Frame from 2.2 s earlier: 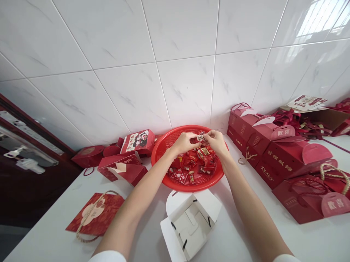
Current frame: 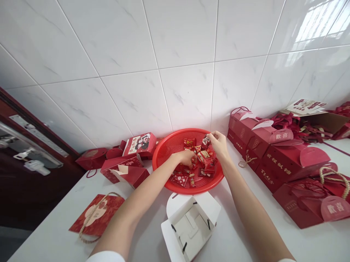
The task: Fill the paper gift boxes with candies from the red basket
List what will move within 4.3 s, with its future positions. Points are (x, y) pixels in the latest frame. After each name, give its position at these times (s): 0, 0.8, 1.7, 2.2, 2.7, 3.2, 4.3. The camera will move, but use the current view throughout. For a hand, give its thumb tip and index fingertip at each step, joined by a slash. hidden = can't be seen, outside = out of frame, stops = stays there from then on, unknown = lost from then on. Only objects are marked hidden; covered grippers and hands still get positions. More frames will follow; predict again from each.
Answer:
dark red candy packet with white emblem: (206, 140) (208, 148) (208, 146) (209, 144) (211, 144) (211, 144) (206, 160)
orange-red wrapped candies: hidden hidden hidden hidden hidden (194, 150) (190, 178)
left hand: (190, 169)/(196, 165) (182, 185)/(184, 185) (201, 173)/(203, 170) (186, 158)/(188, 156) (206, 166)/(206, 164) (193, 149)/(199, 145) (184, 194)/(189, 159)
right hand: (208, 135)/(209, 139) (207, 146)/(206, 144) (205, 150)/(205, 143) (205, 146)/(208, 144) (208, 144)/(211, 143) (208, 144)/(210, 142) (195, 183)/(198, 176)

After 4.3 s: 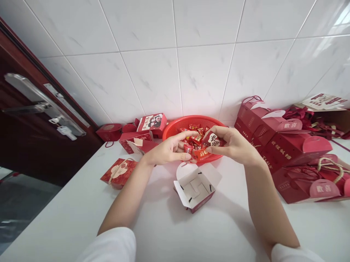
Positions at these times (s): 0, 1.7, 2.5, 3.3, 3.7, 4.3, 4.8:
red gift box with tan rope handle: (196, 189) (196, 189) (196, 189) (196, 189) (196, 189) (196, 191) (194, 198)
dark red candy packet with white emblem: (212, 139) (190, 190) (190, 190) (190, 190) (190, 190) hidden hidden
orange-red wrapped candies: (197, 152) (202, 190) (202, 190) (202, 190) hidden hidden hidden
red candy packet with white dots: hidden hidden (203, 139) (197, 171) (200, 196) (200, 196) hidden
left hand: (194, 157)/(199, 133) (186, 142)/(193, 141) (205, 140)/(204, 133) (181, 164)/(185, 155) (178, 181)/(184, 173) (188, 181)/(187, 172) (188, 192)/(187, 182)
right hand: (205, 150)/(207, 145) (236, 135)/(228, 132) (209, 139)/(211, 141) (200, 161)/(200, 158) (209, 168)/(210, 165) (206, 200)/(207, 189) (199, 212)/(199, 197)

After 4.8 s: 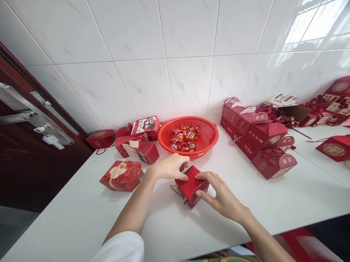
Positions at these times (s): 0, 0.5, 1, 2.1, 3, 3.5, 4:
red gift box with tan rope handle: (192, 186) (198, 182) (202, 180) (220, 176) (309, 156) (299, 157) (299, 157)
left hand: (187, 179)/(185, 171) (194, 171)/(194, 176) (201, 177)/(201, 172) (241, 173)/(239, 154) (217, 161)/(216, 146) (156, 159)/(155, 152) (118, 155)/(111, 151)
right hand: (198, 192)/(196, 181) (199, 180)/(199, 167) (208, 163)/(207, 174) (219, 173)/(225, 172) (322, 133)/(322, 132) (296, 139)/(303, 142) unknown

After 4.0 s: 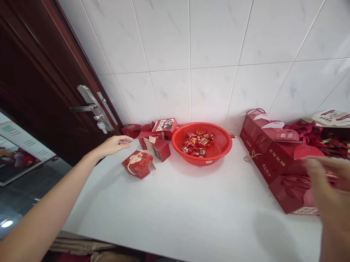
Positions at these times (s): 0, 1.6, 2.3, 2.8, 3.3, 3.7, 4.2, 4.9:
red gift box with dark red cord handle: (131, 130) (146, 112) (208, 182) (204, 184) (200, 183) (199, 180) stops
left hand: (137, 145)/(133, 141) (150, 102)/(145, 98) (197, 172)/(213, 161) (190, 180)/(198, 165) (187, 180)/(192, 166) (185, 179)/(189, 167) (191, 152)/(192, 153) (203, 138)/(204, 137)

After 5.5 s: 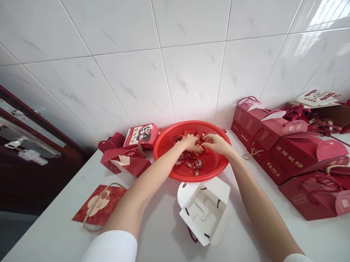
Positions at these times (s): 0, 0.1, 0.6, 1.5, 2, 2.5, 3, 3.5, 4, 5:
bunch of red and gold candy packets: hidden hidden (200, 140) (202, 152) (204, 144) (208, 144) (211, 135) (210, 137) (211, 135) (205, 136)
left hand: (200, 153)/(198, 145) (201, 153)/(198, 146) (197, 142)/(200, 139) (193, 136)/(196, 136) (196, 148)/(199, 145) (198, 152)/(201, 144) (202, 153)/(202, 150) (194, 142)/(202, 137) (193, 146)/(194, 139) (200, 132)/(203, 124)
right hand: (204, 144)/(202, 143) (205, 145)/(202, 144) (203, 143)/(201, 139) (201, 142)/(204, 146) (206, 140)/(203, 137) (206, 140)/(204, 137) (207, 137)/(209, 135) (209, 133)/(207, 132) (208, 134)/(206, 132) (206, 132)/(203, 132)

